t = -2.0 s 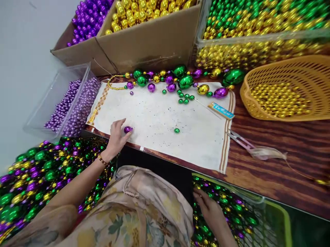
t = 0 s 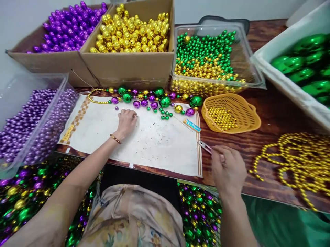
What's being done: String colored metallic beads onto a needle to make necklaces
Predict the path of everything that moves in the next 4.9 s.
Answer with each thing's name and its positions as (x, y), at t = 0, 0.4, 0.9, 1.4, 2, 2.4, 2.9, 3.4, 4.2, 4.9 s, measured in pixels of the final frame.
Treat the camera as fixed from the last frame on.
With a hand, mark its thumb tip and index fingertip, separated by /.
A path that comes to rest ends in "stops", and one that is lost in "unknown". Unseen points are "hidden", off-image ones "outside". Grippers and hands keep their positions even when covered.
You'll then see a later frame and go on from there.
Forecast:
long gold bead strand: (299, 161) (299, 161) (299, 161) (299, 161) (299, 161) (299, 161) (299, 161) outside outside outside
long needle with thread: hidden (135, 122) (133, 156) (161, 180) (169, 179) (187, 181) (178, 171) (169, 155) (174, 150) (173, 149)
left hand: (137, 118)/(137, 117) (139, 120)/(139, 122) (135, 161)/(135, 165) (155, 190)/(166, 193) (169, 178)/(167, 180) (191, 187)/(193, 185) (180, 169)/(179, 172) (169, 152)/(171, 155) (176, 149)/(176, 154) (175, 152)/(173, 156)
right hand: (214, 150)/(212, 149) (197, 149)/(194, 148) (131, 153)/(131, 153) (159, 191)/(160, 200) (210, 192)/(208, 195) (190, 180)/(188, 182) (242, 168)/(242, 168) (321, 197)/(319, 202) (179, 148)/(178, 151) (176, 151)/(170, 150)

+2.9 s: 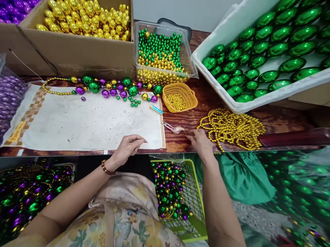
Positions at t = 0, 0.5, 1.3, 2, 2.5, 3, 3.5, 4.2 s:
long gold bead strand: (232, 129) (228, 124) (219, 122) (222, 123) (221, 123) (223, 125) (221, 125) (218, 124)
long needle with thread: (145, 142) (138, 130) (142, 126) (141, 127) (138, 124) stops
left hand: (146, 139)/(147, 143) (137, 127)/(139, 131) (142, 124)/(143, 130) (143, 128)/(142, 133) (138, 124)/(137, 126) (139, 127)/(140, 129) (135, 126)/(136, 129) (138, 124)/(136, 129)
right hand: (190, 135)/(190, 135) (218, 136)/(219, 140) (145, 124)/(145, 127) (144, 128)/(140, 129) (144, 128)/(139, 124) (139, 131)/(134, 125) (142, 128)/(136, 128) (141, 124)/(140, 126)

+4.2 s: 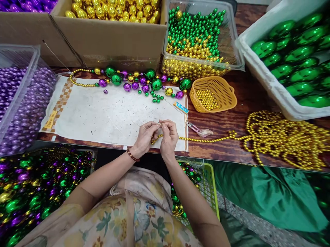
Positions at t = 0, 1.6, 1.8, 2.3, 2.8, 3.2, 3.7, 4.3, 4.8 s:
long gold bead strand: (284, 139) (307, 148) (306, 147) (288, 143) (160, 125) (139, 144) (129, 149) (159, 149) (183, 146)
long needle with thread: (159, 123) (156, 127) (149, 131) (52, 44) (47, 108) (52, 132) (51, 139) stops
left hand: (162, 124)/(158, 129) (162, 133)/(151, 135) (158, 138)/(141, 135) (76, 61)/(79, 84) (53, 107)/(51, 114) (57, 132)/(57, 139) (53, 139)/(55, 144) stops
right hand: (165, 124)/(163, 126) (157, 129)/(157, 125) (181, 141)/(178, 138) (318, 134)/(307, 126) unknown

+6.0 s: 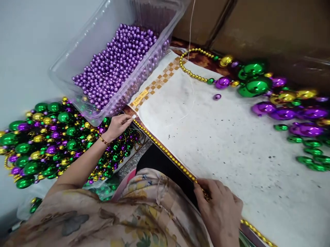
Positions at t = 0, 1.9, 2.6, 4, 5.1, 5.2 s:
short gold bead strand: hidden hidden (310, 203) (188, 85) stops
long needle with thread: (130, 119) (243, 197) outside hidden hidden hidden
left hand: (133, 120)/(133, 121) outside outside unknown

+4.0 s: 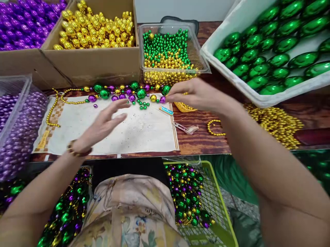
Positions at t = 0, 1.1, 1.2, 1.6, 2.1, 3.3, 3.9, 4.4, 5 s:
pink thread snips: (185, 128) (185, 132) (188, 134) (204, 133) (194, 127) (141, 135) (140, 138) (175, 132) (182, 131)
left hand: (126, 116)/(129, 104) (145, 118)/(144, 120) (145, 118)/(143, 121) (142, 121)/(141, 123) (141, 122)/(140, 124) (121, 129)/(122, 131) (119, 129)/(121, 131) (118, 132)/(120, 134) (117, 132)/(118, 133)
right hand: (163, 101)/(165, 106) (188, 135)/(187, 132) (192, 137)/(190, 136) (203, 133)/(199, 129) (198, 130)/(196, 126) (143, 138)/(141, 133) (140, 140)/(138, 134) (174, 133)/(175, 129) (148, 132)/(146, 133)

